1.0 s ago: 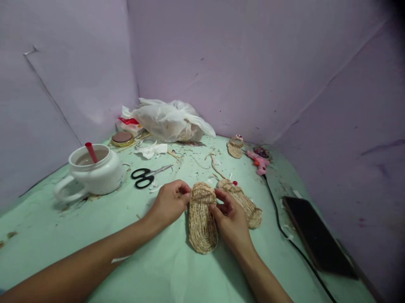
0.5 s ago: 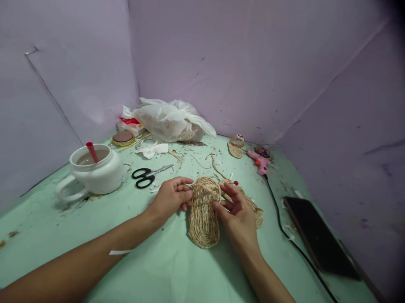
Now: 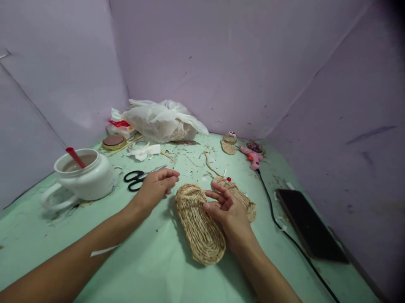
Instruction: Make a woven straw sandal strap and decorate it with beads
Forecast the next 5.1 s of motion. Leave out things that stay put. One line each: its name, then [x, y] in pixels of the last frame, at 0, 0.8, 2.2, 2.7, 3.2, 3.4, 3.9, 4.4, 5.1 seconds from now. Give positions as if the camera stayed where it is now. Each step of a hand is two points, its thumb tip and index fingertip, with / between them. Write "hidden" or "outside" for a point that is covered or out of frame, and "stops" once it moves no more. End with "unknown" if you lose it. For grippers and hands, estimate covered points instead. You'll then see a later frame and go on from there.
plain woven straw sandal: [199, 224] [189, 197] [180, 178] [180, 177] [182, 176] [177, 176] [179, 178] [181, 179] [182, 181]
pink hot glue gun: [253, 157] [253, 157] [253, 157] [250, 156] [262, 146] [258, 141] [243, 178] [229, 185] [228, 187]
left hand: [181, 182]/[181, 178] [183, 184]/[177, 181] [174, 170]/[166, 166] [173, 170]/[167, 167] [173, 170]/[167, 168] [173, 170]/[165, 167] [170, 167]/[165, 167] [174, 170]/[170, 170] [174, 171]/[170, 172]
right hand: [203, 202]/[212, 185] [261, 174]/[266, 170] unknown

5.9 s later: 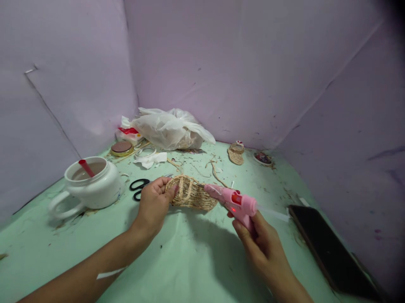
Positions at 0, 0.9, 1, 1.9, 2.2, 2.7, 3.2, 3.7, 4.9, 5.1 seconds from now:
plain woven straw sandal: [190, 193] [190, 193] [190, 193] [195, 195] [195, 195] [194, 194] [195, 196] [195, 198] [201, 205] [200, 204]
pink hot glue gun: [235, 202] [236, 204] [236, 203] [241, 202] [242, 202] [243, 203] [246, 203] [243, 205] stops
left hand: [183, 184]/[178, 183] [183, 185]/[178, 183] [184, 184]/[178, 184] [186, 185]/[179, 183] [185, 186]/[179, 183] [185, 184]/[179, 182] [186, 187]/[181, 185] [187, 190]/[183, 187] [190, 193]/[185, 192] [190, 193]/[184, 190]
right hand: [234, 222]/[242, 236] [235, 224]/[241, 237] [235, 222]/[238, 233] [238, 219]/[232, 214] [239, 220]/[232, 214] [239, 220]/[235, 223] [242, 223]/[239, 227] [240, 223]/[237, 227] [238, 226]/[236, 230] [238, 225]/[235, 230]

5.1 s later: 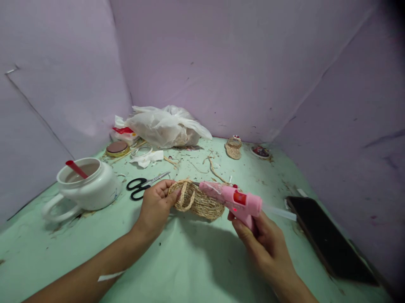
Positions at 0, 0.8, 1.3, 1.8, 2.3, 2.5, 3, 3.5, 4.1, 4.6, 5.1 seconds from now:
left hand: [186, 190]/[181, 187] [185, 189]/[182, 188] [186, 190]/[182, 189] [186, 191]/[182, 189] [186, 190]/[182, 189] [187, 191]/[182, 190] [188, 192]/[184, 192] stops
right hand: [234, 219]/[232, 224] [233, 223]/[238, 233] [232, 224]/[236, 236] [235, 218]/[235, 224] [242, 216]/[241, 226] [242, 217]/[241, 232] [235, 222]/[245, 242] [235, 223]/[240, 238] [239, 223]/[241, 238] [238, 223]/[233, 227] [239, 223]/[229, 206]

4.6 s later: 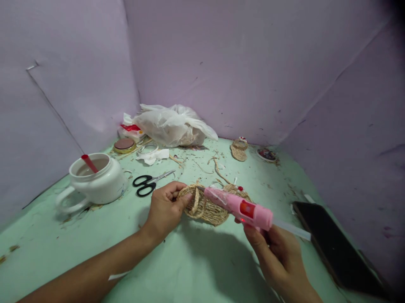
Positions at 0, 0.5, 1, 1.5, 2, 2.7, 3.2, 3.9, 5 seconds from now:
plain woven straw sandal: [202, 205] [202, 205] [202, 207] [201, 208] [202, 207] [199, 200] [200, 201] [200, 201] [195, 220]
pink hot glue gun: [243, 210] [242, 210] [243, 210] [241, 208] [264, 189] [250, 198] [243, 203] [242, 203] [257, 187]
left hand: [195, 197]/[192, 194] [194, 196]/[192, 194] [193, 196]/[192, 194] [193, 197]/[192, 196] [193, 191]/[188, 191] [189, 186]/[183, 184] [190, 187]/[184, 185] [190, 188]/[184, 185] [189, 194]/[185, 194]
right hand: [244, 226]/[239, 229] [246, 226]/[235, 207] [245, 227]/[237, 206] [255, 218]/[225, 194] [264, 201]/[257, 211] [258, 213]/[251, 218] [251, 222]/[262, 239] [248, 221]/[261, 239] unknown

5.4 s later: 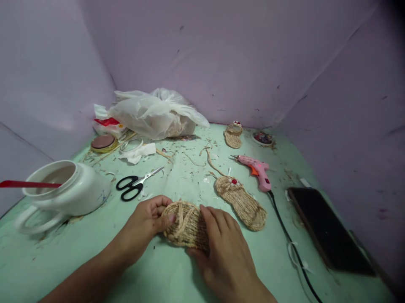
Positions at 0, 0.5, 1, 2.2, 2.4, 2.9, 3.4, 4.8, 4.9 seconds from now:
plain woven straw sandal: [190, 226] [194, 230] [194, 234] [194, 229] [196, 229] [197, 235] [191, 238] [188, 237] [187, 238]
left hand: [181, 217]/[175, 212] [161, 241]/[186, 206] [165, 240]/[187, 214] [141, 197]/[136, 164] [162, 222]/[172, 207] [185, 225]/[191, 227] [178, 228]/[185, 228] [159, 241]/[179, 218] [160, 242]/[180, 220]
right hand: [195, 244]/[198, 208] [202, 241]/[199, 213] [205, 244]/[200, 218] [201, 245]/[202, 215] [202, 244]/[203, 214] [195, 245]/[196, 217] [193, 249]/[194, 220] [194, 253]/[200, 214] [194, 254]/[195, 214]

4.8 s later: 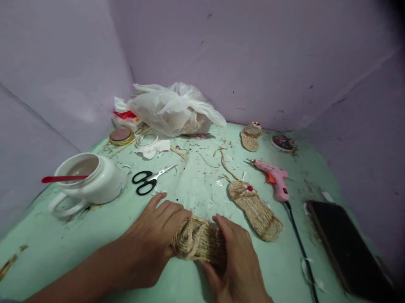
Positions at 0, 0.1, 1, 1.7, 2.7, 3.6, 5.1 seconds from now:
plain woven straw sandal: [202, 240] [201, 241] [203, 240] [202, 237] [217, 249] [216, 253] [224, 226]
left hand: [173, 239]/[195, 220] [174, 240]/[195, 223] [174, 238]/[195, 215] [178, 237]/[195, 209] [179, 219]/[204, 201] [179, 217]/[197, 195] [221, 229]/[215, 229]
right hand: [205, 255]/[215, 219] [205, 256]/[210, 218] [221, 234]/[212, 228] [220, 228]/[217, 221] [227, 232]/[200, 239] [223, 246]/[196, 251] [239, 225]/[231, 222]

